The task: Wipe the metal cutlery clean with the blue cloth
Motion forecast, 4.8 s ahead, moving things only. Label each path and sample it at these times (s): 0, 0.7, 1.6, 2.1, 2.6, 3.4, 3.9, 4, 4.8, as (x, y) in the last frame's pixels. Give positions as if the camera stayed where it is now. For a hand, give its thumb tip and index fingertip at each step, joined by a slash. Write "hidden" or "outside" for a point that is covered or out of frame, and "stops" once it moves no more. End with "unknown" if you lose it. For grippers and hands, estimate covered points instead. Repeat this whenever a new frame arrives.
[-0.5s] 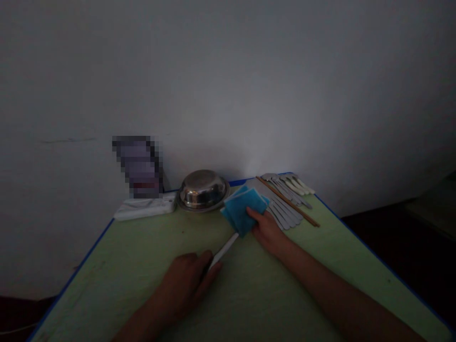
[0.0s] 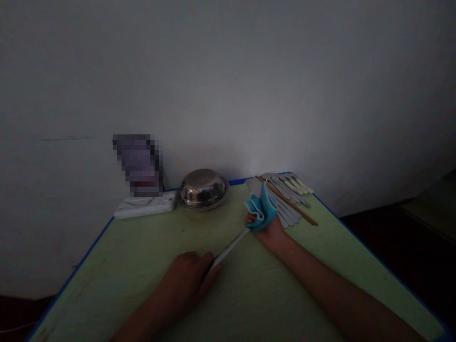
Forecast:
metal table knife: (235, 242) (235, 244) (222, 248) (218, 252) (219, 248) (242, 216) (229, 240) (226, 242) (234, 241)
folded blue cloth: (261, 208) (261, 208) (231, 218) (227, 223) (225, 225) (220, 226) (240, 211) (239, 212) (251, 208)
left hand: (219, 265)/(212, 275) (220, 269)/(215, 276) (218, 265)/(212, 280) (219, 268)/(210, 288) (215, 262)/(215, 290) (215, 261)/(207, 286) (216, 265)/(211, 285) (217, 264)/(220, 268) (221, 266)/(224, 268)
right hand: (262, 196)/(260, 207) (261, 196)/(260, 207) (231, 222)/(231, 217) (225, 227)/(229, 242) (221, 240)/(225, 237) (219, 239)/(222, 245) (243, 208)/(246, 217) (240, 212)/(243, 220) (253, 201)/(251, 215)

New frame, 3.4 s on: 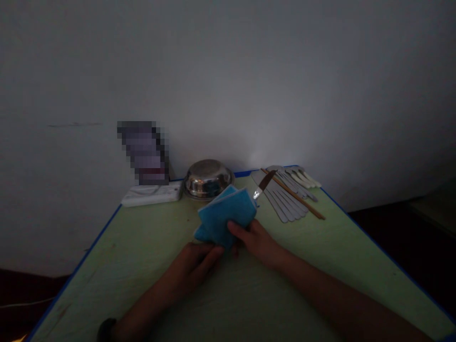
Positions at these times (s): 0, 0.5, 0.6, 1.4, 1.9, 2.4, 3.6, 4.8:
metal table knife: (248, 206) (235, 230) (231, 231) (239, 231) (239, 230) (236, 231) (235, 233) (234, 234)
folded blue cloth: (226, 216) (246, 201) (244, 203) (257, 199) (263, 195) (251, 202) (248, 203) (246, 204)
left hand: (221, 250)/(212, 273) (221, 254)/(216, 273) (223, 253)/(225, 257) (226, 254)/(228, 256) (224, 251)/(224, 253) (224, 250)/(224, 253) (226, 252)/(223, 254) (225, 254)/(221, 257)
right hand: (225, 228)/(227, 234) (249, 198)/(252, 208) (246, 202)/(249, 211) (260, 191)/(257, 206) (266, 188)/(263, 204) (257, 195)/(255, 210) (253, 196)/(252, 210) (251, 197)/(250, 211)

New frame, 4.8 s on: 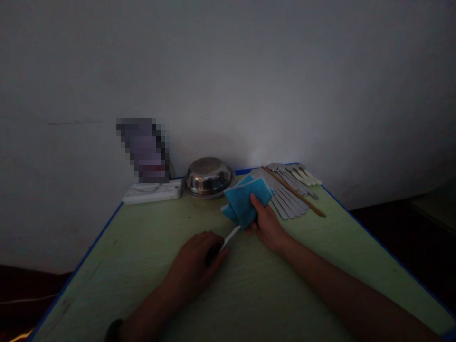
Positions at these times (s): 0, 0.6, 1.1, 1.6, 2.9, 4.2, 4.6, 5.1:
left hand: (226, 250)/(222, 253) (227, 251)/(223, 253) (227, 250)/(224, 253) (227, 250)/(223, 254) (228, 252)/(223, 254) (222, 244)/(229, 231) stops
right hand: (251, 194)/(250, 208) (251, 194)/(250, 208) (250, 195)/(250, 210) (250, 195)/(250, 208) (250, 195)/(250, 210) (245, 201)/(248, 206) stops

